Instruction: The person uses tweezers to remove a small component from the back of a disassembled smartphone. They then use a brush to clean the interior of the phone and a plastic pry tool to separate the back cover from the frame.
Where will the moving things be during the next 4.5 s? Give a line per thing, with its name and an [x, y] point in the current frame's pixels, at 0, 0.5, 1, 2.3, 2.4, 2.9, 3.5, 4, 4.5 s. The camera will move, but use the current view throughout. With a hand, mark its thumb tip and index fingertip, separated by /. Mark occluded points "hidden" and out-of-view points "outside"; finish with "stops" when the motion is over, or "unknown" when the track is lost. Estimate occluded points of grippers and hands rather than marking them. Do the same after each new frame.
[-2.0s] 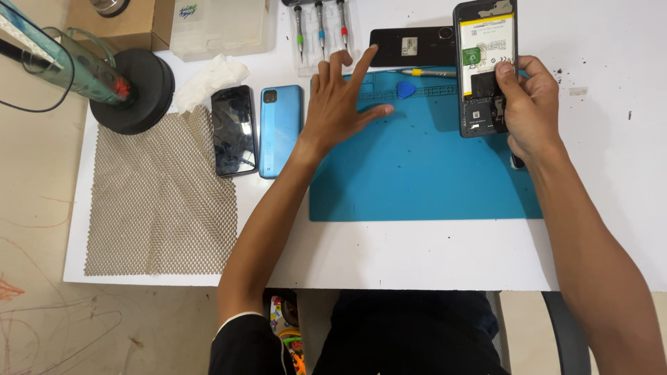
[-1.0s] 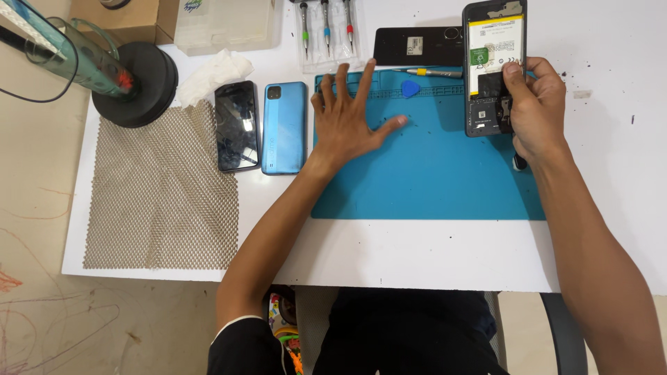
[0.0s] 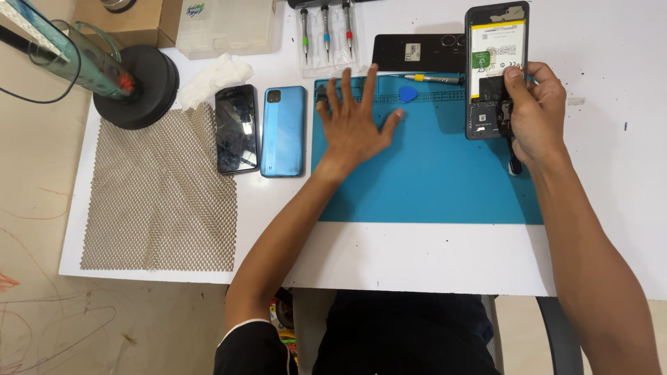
opened smartphone with exposed battery: [496, 71] [501, 73] [504, 73] [494, 81] [494, 80] [488, 83] [476, 89] [484, 86] [484, 86]
left hand: [398, 113]/[372, 67] [483, 167]/[487, 135] [441, 155]/[425, 117] [416, 151]/[402, 108] [409, 150]/[394, 105] [393, 146]/[389, 106] [418, 148]/[413, 106] [397, 142]/[390, 102] [394, 139]/[383, 106]
right hand: [510, 67]/[505, 70] [520, 66]/[509, 70] [522, 66]/[512, 71] [513, 73]/[504, 78] [512, 74]/[503, 78] [505, 76]/[498, 81] [493, 81]/[488, 86] [499, 79]/[494, 82] [498, 79]/[493, 82]

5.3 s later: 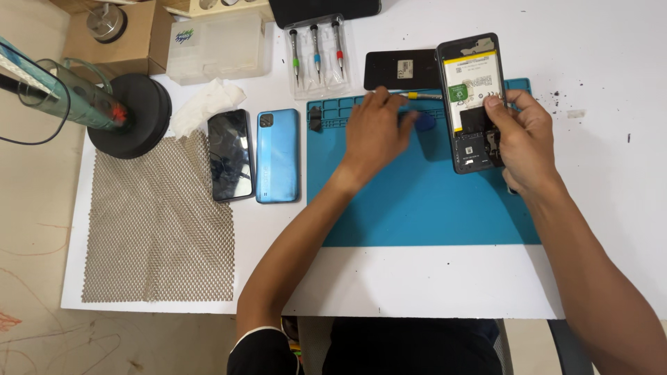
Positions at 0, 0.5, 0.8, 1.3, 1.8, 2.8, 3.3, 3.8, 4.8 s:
opened smartphone with exposed battery: [473, 103] [474, 103] [474, 103] [473, 104] [466, 106] [429, 118] [429, 115] [412, 109] [390, 101]
left hand: [412, 116]/[403, 104] [383, 110]/[395, 102] [379, 108]/[395, 98] [394, 102]/[390, 103] [367, 116]/[365, 120] [394, 141]/[404, 115] [353, 86]/[385, 78] [420, 126]/[430, 106] [407, 111]/[416, 96]
right hand: [490, 98]/[485, 100] [491, 97]/[484, 99] [490, 97]/[483, 99] [489, 98]/[484, 100] [484, 100]/[479, 102] [467, 109]/[464, 100] [449, 141]/[451, 114] [426, 160]/[423, 124] [409, 178]/[408, 154]

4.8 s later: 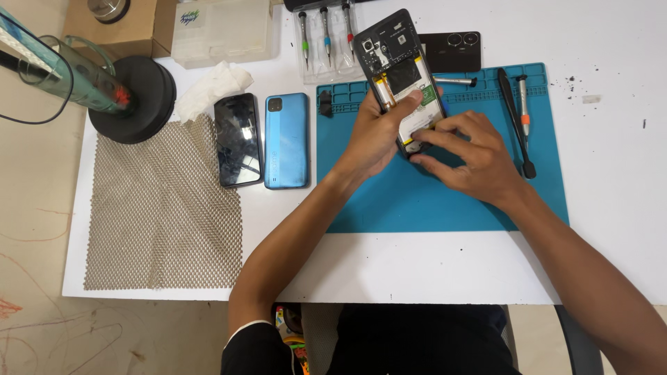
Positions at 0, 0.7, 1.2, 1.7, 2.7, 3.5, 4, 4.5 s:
opened smartphone with exposed battery: [400, 83] [332, 52] [348, 58] [372, 71] [351, 65] [367, 74] stops
left hand: [417, 94]/[427, 79] [343, 52]/[344, 36] [362, 60]/[364, 40] [389, 76]/[388, 59] [364, 67]/[363, 51] [380, 82]/[377, 62] [383, 84]/[380, 63] [383, 78]/[382, 62]
right hand: [417, 164]/[418, 139] [406, 123]/[410, 119] [411, 105]/[412, 95] [404, 119]/[408, 111] [398, 121]/[405, 109] [387, 131]/[389, 122] [387, 125]/[397, 121] [398, 123]/[403, 116]

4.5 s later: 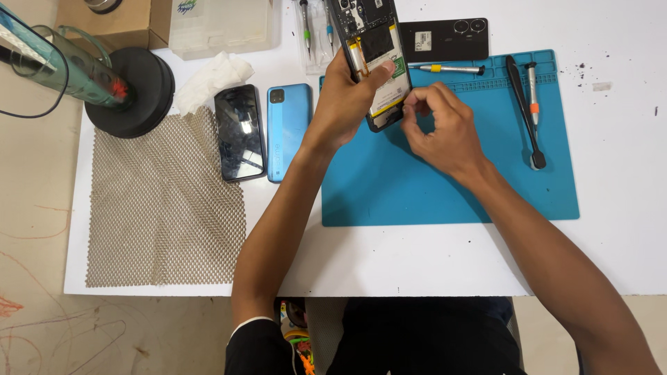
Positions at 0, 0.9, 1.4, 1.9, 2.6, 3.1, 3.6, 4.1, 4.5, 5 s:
opened smartphone with exposed battery: [372, 60] [382, 66] [386, 68] [399, 78] [410, 105] [418, 112] [436, 129] [433, 133] [447, 140] [447, 143]
left hand: [390, 64]/[389, 47] [401, 70]/[398, 47] [404, 74]/[399, 53] [414, 90]/[405, 54] [415, 112]/[408, 77] [420, 118]/[415, 86] [434, 129]/[430, 105] [432, 136]/[430, 113] [445, 143]/[446, 112] [444, 135]/[446, 107]
right hand: [404, 111]/[410, 104] [408, 113]/[416, 107] [412, 121]/[420, 115] [414, 134]/[418, 128] [408, 160]/[407, 150] [407, 169]/[404, 158] [410, 170]/[411, 163] [535, 88]/[548, 78] [493, 83]/[498, 64] [520, 78]/[535, 53]

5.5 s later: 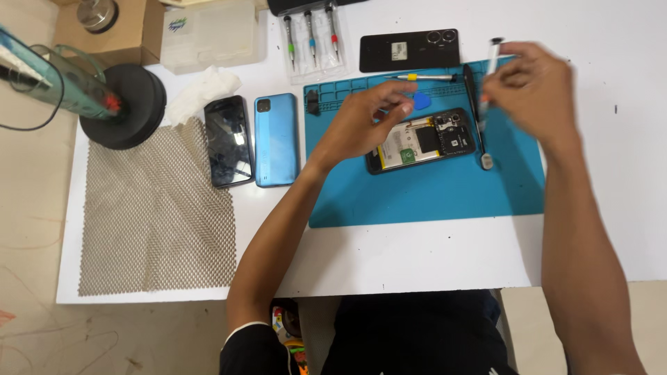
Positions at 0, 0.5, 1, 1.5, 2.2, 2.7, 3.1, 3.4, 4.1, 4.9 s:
silver screwdriver with orange band: [488, 85] [378, 119] [343, 131] [344, 135] [356, 144] [354, 140] [345, 134] [323, 125] [319, 127] [338, 132]
left hand: [411, 109]/[414, 90] [380, 140]/[379, 100] [366, 146]/[335, 94] [369, 148]/[340, 101] [374, 159]/[368, 122] [379, 156]/[369, 116] [368, 147]/[346, 102] [348, 133]/[305, 90] [340, 134]/[303, 91] [399, 183]/[385, 140]
right hand: [486, 81]/[494, 54] [388, 126]/[392, 109] [388, 159]/[378, 141] [385, 162]/[378, 141] [379, 171]/[375, 120] [377, 167]/[372, 109] [372, 163]/[364, 118] [376, 166]/[361, 116] [378, 109]/[372, 79] [463, 168]/[461, 99]

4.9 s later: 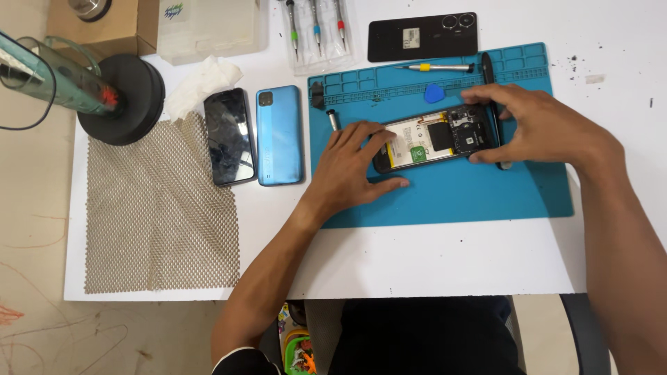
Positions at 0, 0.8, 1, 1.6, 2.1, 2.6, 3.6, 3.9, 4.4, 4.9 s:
opened smartphone with exposed battery: [432, 138] [444, 130] [444, 129] [465, 124] [517, 114] [499, 126] [487, 146] [483, 146] [476, 146] [473, 149]
silver screwdriver with yellow band: [434, 68] [434, 68] [434, 68] [434, 68] [434, 68] [427, 82] [455, 102] [467, 111] hidden hidden
left hand: [405, 185]/[390, 139] [389, 147]/[396, 129] [397, 152]/[397, 135] [431, 179]/[429, 156] [396, 112]/[399, 96] [403, 82]/[396, 81] [447, 100]/[456, 100] [468, 120]/[472, 104] [461, 110]/[460, 105] [434, 132]/[438, 122]
right hand: [472, 169]/[471, 96] [464, 143]/[460, 122] [466, 139]/[471, 120] [492, 91]/[479, 94] [544, 61]/[512, 83] [509, 78]/[496, 87] [501, 97]/[489, 103] [497, 100]/[488, 102] [481, 106]/[484, 97] [458, 120]/[474, 101]

